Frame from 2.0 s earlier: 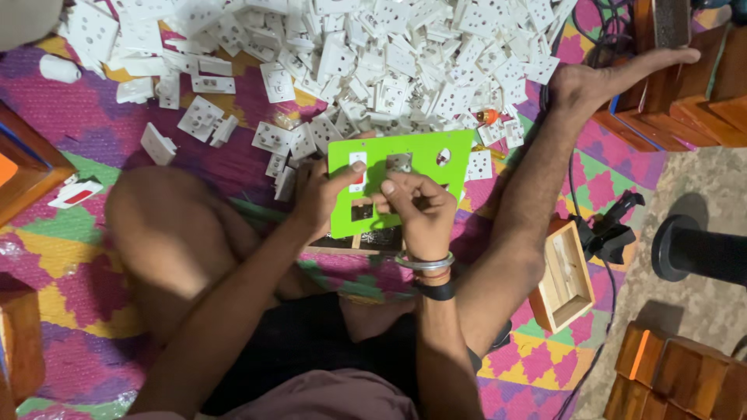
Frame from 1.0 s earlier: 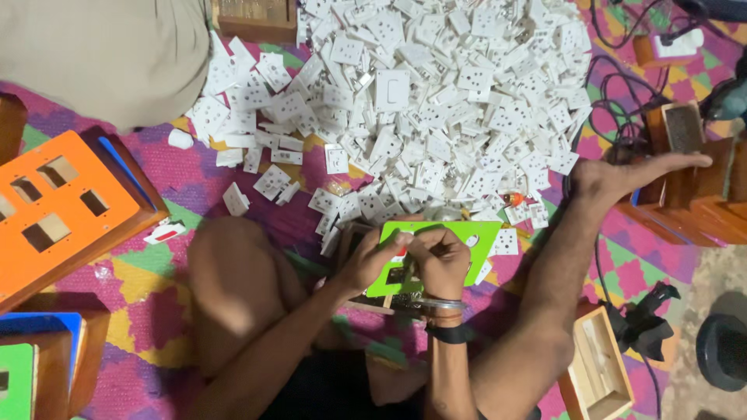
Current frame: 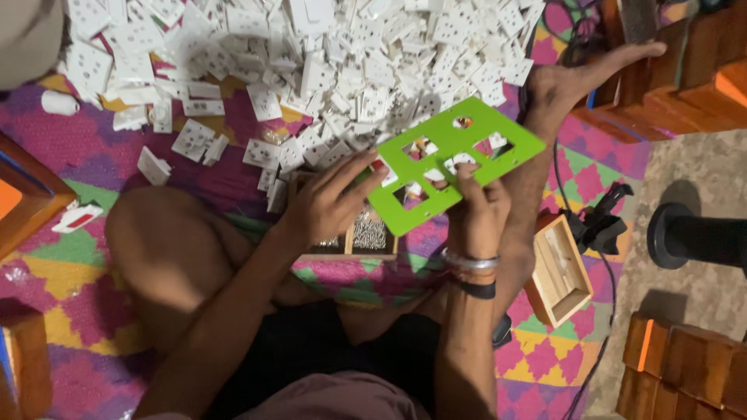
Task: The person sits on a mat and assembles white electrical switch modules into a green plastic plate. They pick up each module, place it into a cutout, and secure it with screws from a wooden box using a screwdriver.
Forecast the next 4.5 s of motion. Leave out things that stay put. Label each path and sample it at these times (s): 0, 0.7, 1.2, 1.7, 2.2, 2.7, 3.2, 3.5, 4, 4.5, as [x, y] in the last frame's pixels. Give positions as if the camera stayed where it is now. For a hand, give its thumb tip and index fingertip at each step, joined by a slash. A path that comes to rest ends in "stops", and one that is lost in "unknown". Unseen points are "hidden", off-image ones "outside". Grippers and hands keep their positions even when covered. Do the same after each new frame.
green plastic plate with cutouts: [453, 163] [314, 82] [349, 90] [364, 88] [382, 105] [375, 105] [368, 99] [367, 102] [375, 100] [367, 98]
left hand: [361, 192]/[386, 165] [297, 146]/[293, 127] [321, 152]/[315, 131] [332, 167]/[327, 143] [341, 179]/[334, 154] [340, 178]/[335, 158] [335, 170]/[332, 157] [335, 175]/[330, 153] [340, 178]/[335, 161] [337, 174]/[335, 157]
right hand: [464, 171]/[460, 165] [334, 249]/[328, 224] [684, 56]/[662, 2] [370, 202]/[377, 188] [371, 183]/[365, 183] [366, 183]/[363, 181] [356, 181]/[360, 179] [354, 179]/[361, 174] [357, 187]/[369, 176] [349, 210]/[364, 190]

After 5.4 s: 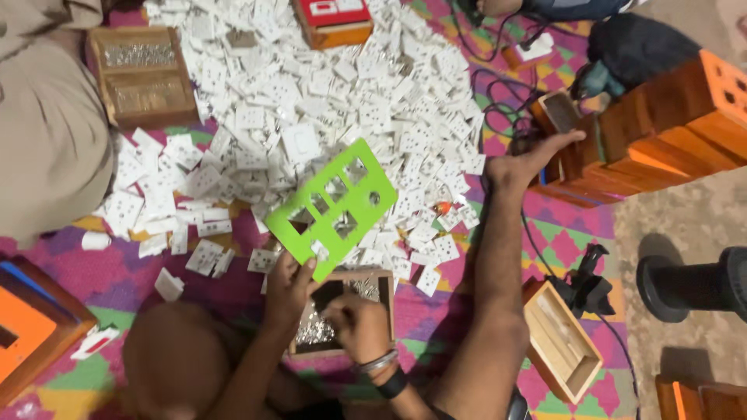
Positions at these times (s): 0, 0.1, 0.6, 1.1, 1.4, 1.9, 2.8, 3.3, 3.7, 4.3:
green plastic plate with cutouts: [334, 210] [342, 216] [374, 241] [380, 241] [377, 228] [374, 236] [337, 224] [310, 223] [326, 225] [354, 236]
left hand: [313, 261]/[312, 247] [316, 263]/[316, 247] [342, 294]/[342, 276] [347, 294]/[347, 278] [343, 281]/[342, 259] [342, 287]/[346, 265] [311, 283]/[306, 263] [298, 271]/[292, 256] [307, 277]/[304, 258] [324, 289]/[327, 273]
right hand: [331, 311]/[330, 311] [356, 287]/[352, 285] [357, 278]/[358, 273] [360, 277]/[361, 275] [354, 266]/[357, 263] [350, 274]/[355, 271] [371, 287]/[368, 287] [302, 339]/[308, 345] [307, 341]/[310, 338] [344, 279]/[345, 273]

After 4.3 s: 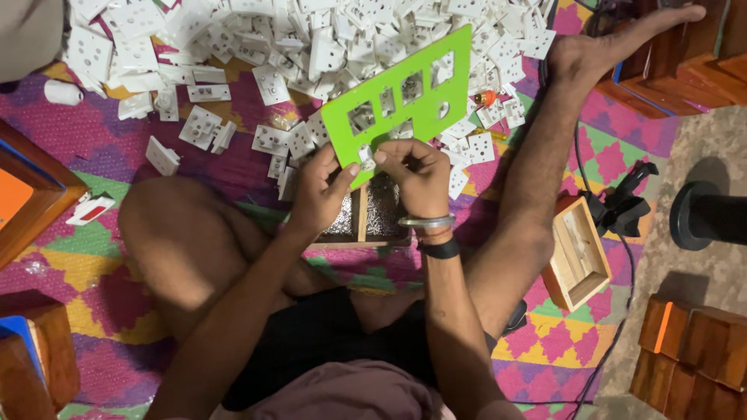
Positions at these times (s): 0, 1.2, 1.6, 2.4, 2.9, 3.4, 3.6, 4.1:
green plastic plate with cutouts: [399, 104] [412, 112] [412, 118] [428, 119] [408, 162] [323, 88] [320, 93] [324, 86]
left hand: [356, 167]/[360, 147] [363, 177]/[365, 157] [367, 179]/[366, 166] [371, 180]/[368, 167] [316, 138]/[325, 115] [221, 107]/[269, 70] [218, 107]/[265, 70] [227, 98]/[270, 67]
right hand: [380, 157]/[382, 150] [374, 153]/[381, 155] [391, 147]/[397, 155] [407, 151]/[408, 152] [439, 187]/[435, 171] [486, 95]/[492, 87] [468, 77]/[469, 69] [467, 7]/outside

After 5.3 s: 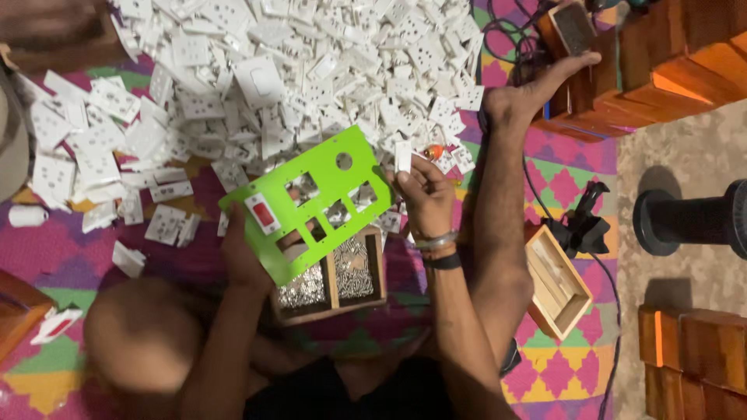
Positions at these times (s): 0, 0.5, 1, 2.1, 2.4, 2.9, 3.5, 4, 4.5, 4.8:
green plastic plate with cutouts: [307, 204] [335, 225] [330, 227] [298, 195] [313, 212] [354, 251] [342, 250] [304, 224] [320, 234] [330, 244]
white switch module: [403, 157] [344, 213] [317, 216] [278, 189] [300, 201] [342, 236] [334, 233] [290, 214] [309, 223] [322, 230]
white switch module: hidden hidden hidden hidden [410, 212] [368, 239] [347, 228] [306, 207] [322, 217] [335, 225]
left hand: [232, 206]/[274, 192] [260, 218]/[302, 207] [247, 222]/[286, 212] [208, 210]/[245, 186] [230, 214]/[265, 196] [282, 226]/[314, 223] [271, 224]/[304, 222] [220, 223]/[269, 206] [241, 225]/[290, 215] [258, 226]/[303, 221]
right hand: [401, 174]/[406, 155] [364, 225]/[363, 219] [347, 216]/[346, 206] [416, 179]/[412, 180] [427, 219]/[426, 210] [378, 229]/[365, 220] [363, 236]/[371, 228] [341, 295]/[336, 281] [365, 291]/[366, 283] [361, 248]/[357, 240]

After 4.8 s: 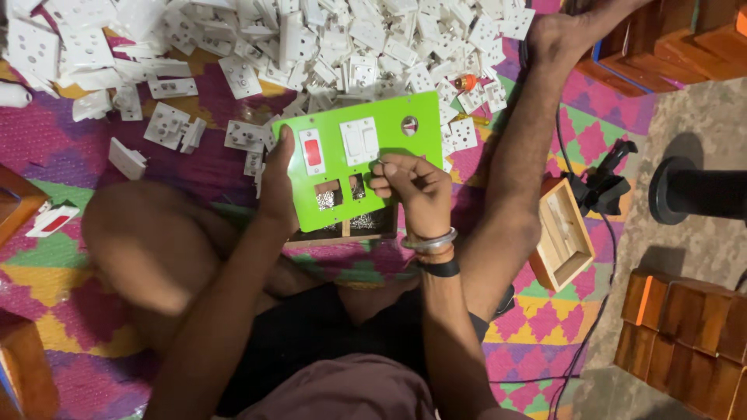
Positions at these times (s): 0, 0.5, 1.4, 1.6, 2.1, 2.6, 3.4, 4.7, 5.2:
green plastic plate with cutouts: [360, 160] [362, 164] [370, 141] [394, 161] [361, 189] [362, 191] [369, 197] [338, 158] [351, 166]
white switch module: [353, 142] [358, 148] [351, 130] [370, 156] [334, 205] [334, 208] [343, 205] [314, 180] [334, 192]
white switch module: [368, 139] [373, 142] [366, 122] [384, 146] [341, 190] [340, 194] [350, 189] [318, 164] [338, 177]
left hand: [283, 127]/[331, 129] [293, 134]/[338, 137] [285, 138]/[320, 126] [307, 156]/[327, 141] [351, 196]/[332, 163] [353, 200]/[335, 168] [358, 191]/[335, 160] [291, 143]/[298, 151] [314, 156]/[320, 156]
right hand: [391, 169]/[387, 160] [381, 162]/[384, 164] [424, 183]/[426, 182] [427, 186]/[429, 173] [394, 206]/[395, 193] [393, 206]/[395, 192] [404, 198]/[406, 181] [410, 200]/[410, 196] [357, 204]/[357, 198]

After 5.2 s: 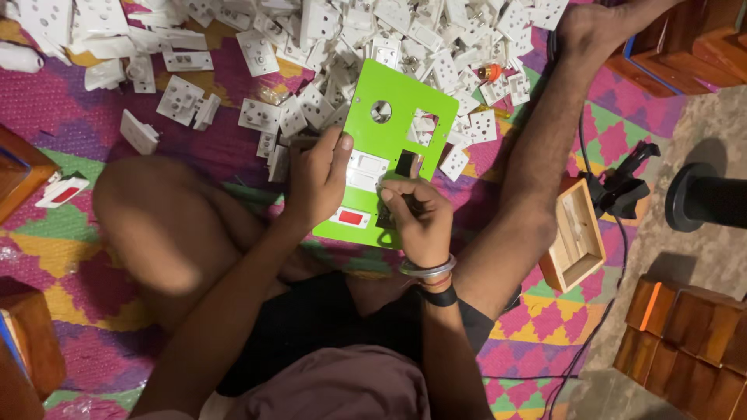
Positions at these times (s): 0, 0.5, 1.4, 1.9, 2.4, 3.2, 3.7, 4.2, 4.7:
green plastic plate with cutouts: [384, 154] [386, 154] [387, 164] [388, 167] [386, 170] [385, 173] [339, 123] [328, 110] [381, 152]
white switch module: [364, 180] [364, 181] [362, 188] [362, 190] [361, 194] [362, 197] [315, 148] [309, 140] [360, 180]
white switch module: [369, 165] [368, 166] [369, 172] [369, 175] [369, 178] [369, 180] [316, 127] [309, 118] [365, 164]
left hand: [347, 140]/[351, 140] [349, 143]/[349, 149] [373, 169]/[356, 150] [372, 170]/[356, 149] [373, 172]/[358, 150] [373, 174]/[356, 153] [281, 107]/[296, 115] [270, 102]/[286, 105] [340, 139]/[349, 143]
right hand: [385, 194]/[385, 187] [383, 190]/[415, 176] [379, 190]/[408, 179] [378, 192]/[404, 176] [377, 200]/[403, 185] [377, 197]/[403, 184] [418, 167]/[411, 164] [379, 206]/[386, 202] [392, 190]/[391, 183]

